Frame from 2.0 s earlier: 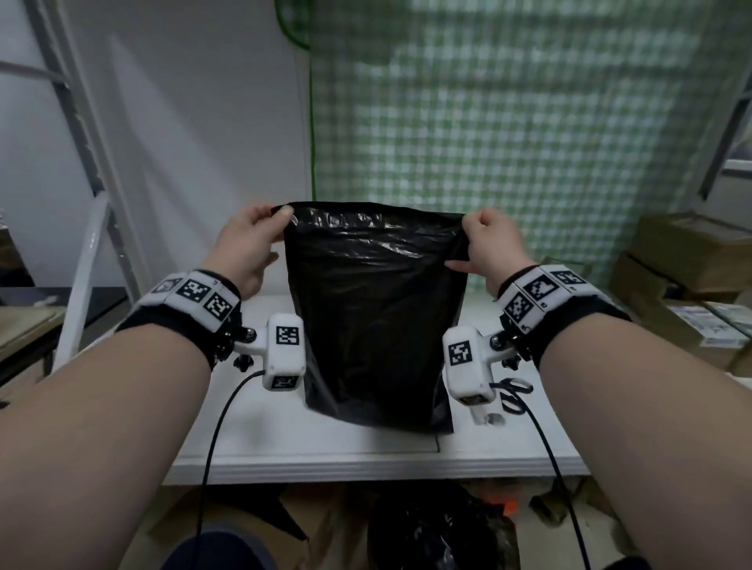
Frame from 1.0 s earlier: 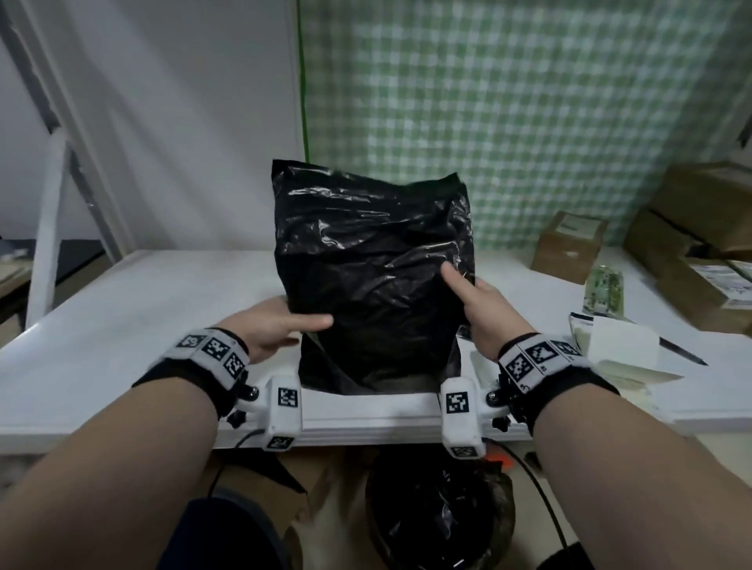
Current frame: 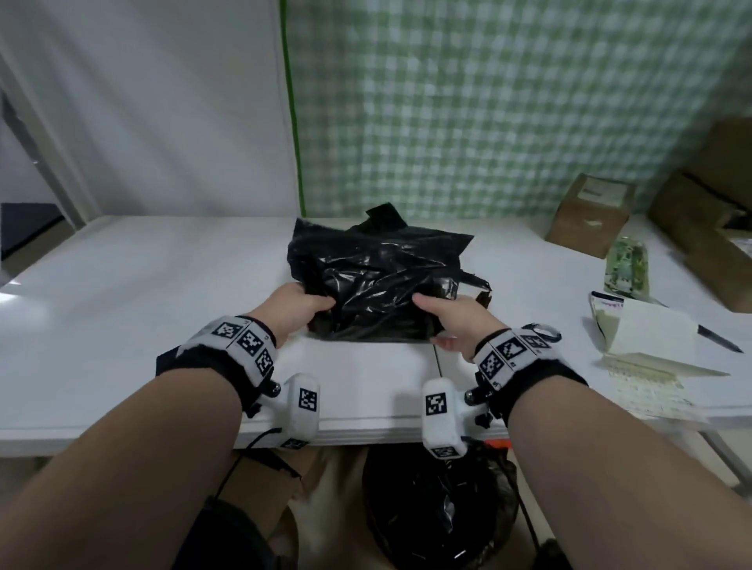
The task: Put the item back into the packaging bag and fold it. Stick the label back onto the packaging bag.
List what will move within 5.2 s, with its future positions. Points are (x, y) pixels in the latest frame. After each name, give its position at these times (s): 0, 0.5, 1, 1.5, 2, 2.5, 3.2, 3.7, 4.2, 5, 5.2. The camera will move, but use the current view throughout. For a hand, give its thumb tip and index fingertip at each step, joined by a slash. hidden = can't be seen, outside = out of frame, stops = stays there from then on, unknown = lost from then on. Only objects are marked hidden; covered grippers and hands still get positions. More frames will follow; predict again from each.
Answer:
black plastic mailer bag: (376, 288) (377, 276) (378, 350) (375, 359) (376, 317) (377, 292) (374, 323) (374, 342) (358, 319) (364, 338) (364, 339)
left hand: (333, 300)/(331, 296) (306, 298)/(314, 303) (302, 368)/(291, 372) (313, 366)/(308, 368) (325, 341)/(338, 321) (338, 304)/(340, 288) (310, 336)/(314, 349) (277, 388)/(293, 386) (278, 393)/(293, 396) (285, 381)/(289, 373) (284, 380)/(288, 374)
right hand: (412, 296)/(416, 304) (440, 293)/(442, 295) (445, 369)/(464, 380) (443, 372)/(455, 376) (415, 319)/(421, 314) (412, 286)/(418, 285) (452, 336)/(454, 345) (487, 386)/(458, 388) (338, 360)/(336, 367) (293, 398)/(293, 391) (292, 398)/(294, 391)

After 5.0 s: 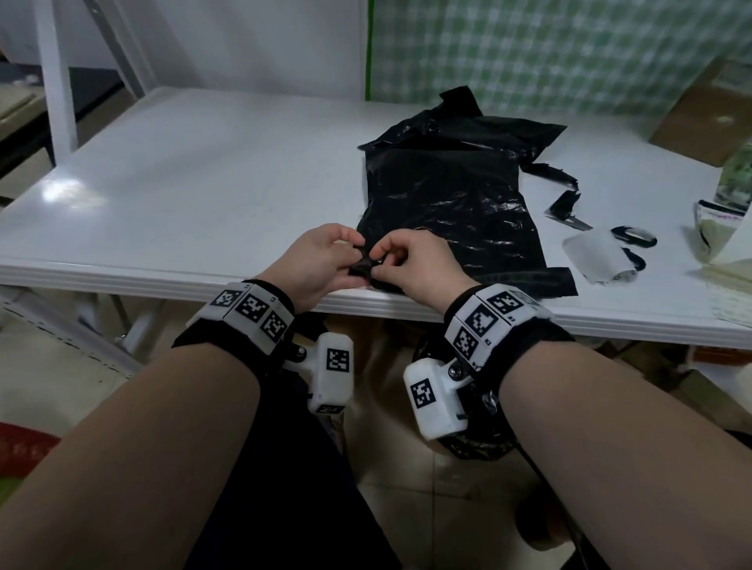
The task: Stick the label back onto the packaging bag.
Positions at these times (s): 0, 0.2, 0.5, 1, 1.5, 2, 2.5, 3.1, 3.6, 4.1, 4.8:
left hand: (360, 252)/(366, 243) (360, 251)/(365, 243) (361, 252)/(366, 245) (356, 249)/(358, 238) (359, 253)/(362, 241) (356, 252)/(361, 243) (357, 261)/(372, 246) (364, 248)/(363, 253) (363, 244)/(363, 243) (366, 232)/(365, 235) (349, 220)/(372, 230)
right hand: (367, 269)/(370, 260) (366, 269)/(371, 260) (363, 266)/(371, 258) (358, 260)/(367, 256) (360, 261)/(364, 255) (376, 250)/(377, 252) (485, 222)/(487, 222) (596, 300)/(595, 297) unknown

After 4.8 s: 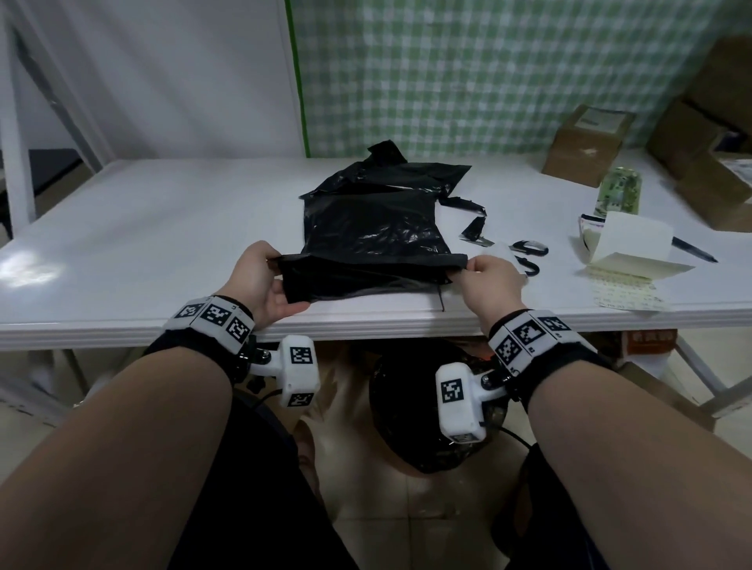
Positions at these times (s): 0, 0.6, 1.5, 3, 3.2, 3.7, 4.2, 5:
black plastic mailer bag: (371, 242) (368, 244) (365, 245) (390, 251) (398, 247) (379, 225) stops
white shipping label: (501, 253) (501, 253) (501, 253) (501, 253) (501, 253) (481, 254) (468, 238) (405, 230)
left hand: (282, 257)/(305, 263) (297, 271)/(301, 275) (361, 279)/(372, 271) (369, 278)/(342, 265) (387, 267)/(370, 249) (407, 262)/(408, 258) (435, 229)/(447, 226) (390, 252)/(380, 199)
right hand: (449, 271)/(473, 278) (454, 261)/(471, 278) (424, 263)/(415, 257) (532, 271)/(532, 249) (534, 266)/(521, 253) (486, 252)/(505, 259) (498, 238)/(500, 250) (420, 277)/(428, 270)

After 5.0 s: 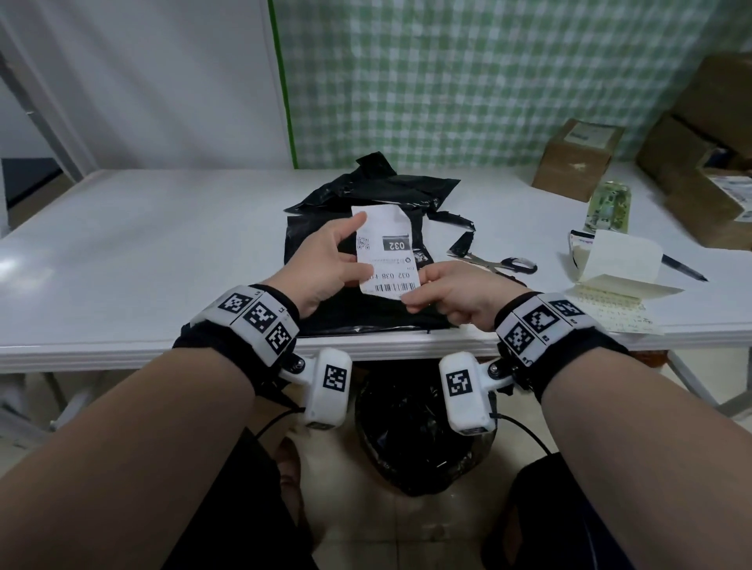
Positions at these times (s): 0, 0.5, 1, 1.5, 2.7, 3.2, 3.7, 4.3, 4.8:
black plastic mailer bag: (358, 306) (358, 306) (358, 306) (358, 306) (358, 306) (358, 306) (358, 306) (358, 306) (357, 251)
white shipping label: (387, 251) (339, 215) (360, 222) (356, 235) (374, 228) (364, 244) (371, 246) (359, 237) (354, 240)
left hand: (372, 273)/(362, 217) (340, 244)/(319, 198) (344, 261)/(344, 207) (338, 256)/(336, 230) (371, 274)/(382, 263) (382, 251)/(375, 225) (375, 230)/(368, 234) (346, 253)/(331, 247) (305, 262)/(290, 276)
right hand: (402, 300)/(411, 292) (393, 267)/(394, 260) (397, 232)/(391, 228) (385, 282)/(370, 273) (389, 311)/(386, 295) (393, 300)/(381, 277) (393, 305)/(378, 278) (382, 324)/(378, 278) (385, 292)/(396, 301)

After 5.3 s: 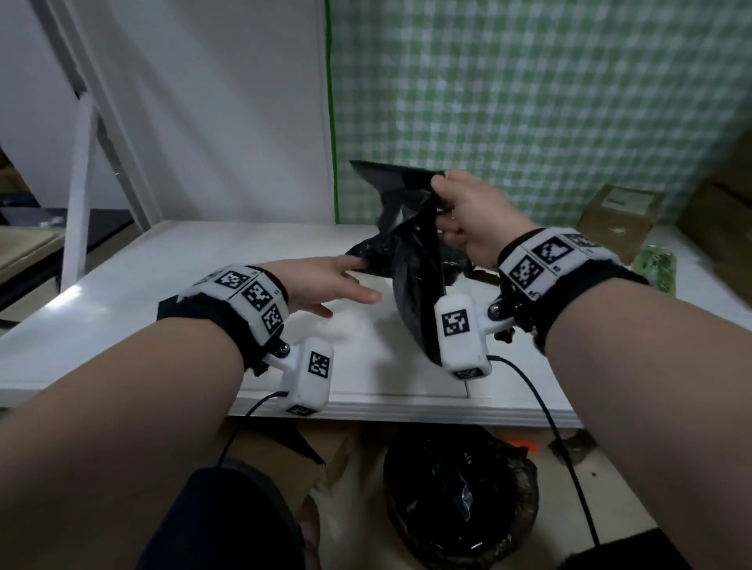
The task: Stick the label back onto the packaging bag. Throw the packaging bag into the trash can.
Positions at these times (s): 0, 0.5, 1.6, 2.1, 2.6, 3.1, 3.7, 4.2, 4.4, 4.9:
black plastic mailer bag: (414, 253) (403, 251) (329, 294) (283, 278) stops
torn black plastic bag: (371, 253) (371, 253) (371, 253) (371, 253) (440, 231) (449, 227) (455, 210) (447, 249) (461, 280) (485, 369)
white shipping label: (412, 285) (428, 260) (314, 277) hidden hidden hidden hidden hidden hidden (301, 298)
left hand: (380, 299)/(373, 270) (428, 295)/(409, 277) (336, 317)/(332, 283) (363, 287)/(349, 297) (422, 257)/(416, 245) (435, 268)/(438, 261) (442, 250)/(449, 242) (399, 257)/(425, 249) (415, 269)/(433, 275) (446, 319)/(461, 318)
right hand: (433, 179)/(441, 190) (428, 163)/(430, 173) (376, 361)/(388, 354) (447, 279)/(442, 298) (488, 257)/(496, 261) (447, 252)/(449, 257) (447, 226)/(428, 231) (499, 220)/(485, 226) (453, 256)/(449, 235) (459, 321)/(454, 325)

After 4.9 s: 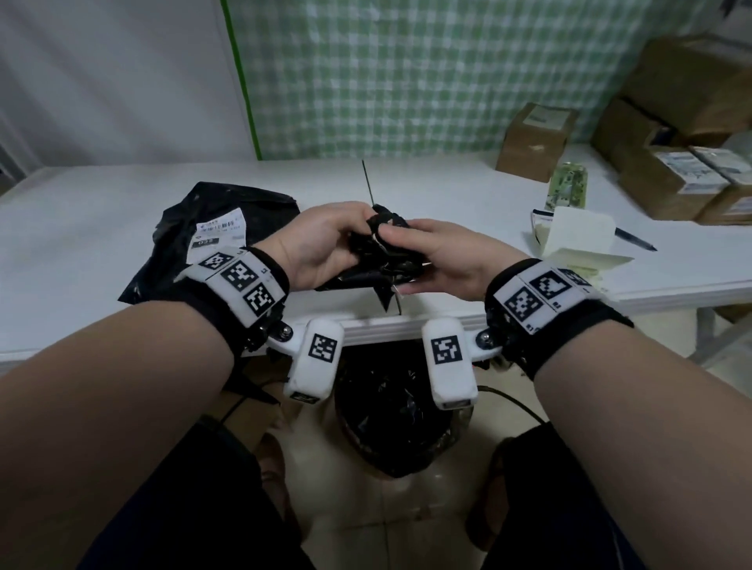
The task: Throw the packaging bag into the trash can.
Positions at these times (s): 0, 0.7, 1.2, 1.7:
torn black plastic bag: (378, 253) (411, 374) (401, 382) (385, 390)
left hand: (367, 236)/(381, 231) (411, 380)/(419, 345) (373, 395)/(375, 375) (367, 378)/(371, 374)
right hand: (379, 235)/(376, 241) (418, 384)/(406, 368) (427, 389)/(438, 383) (400, 409)/(404, 411)

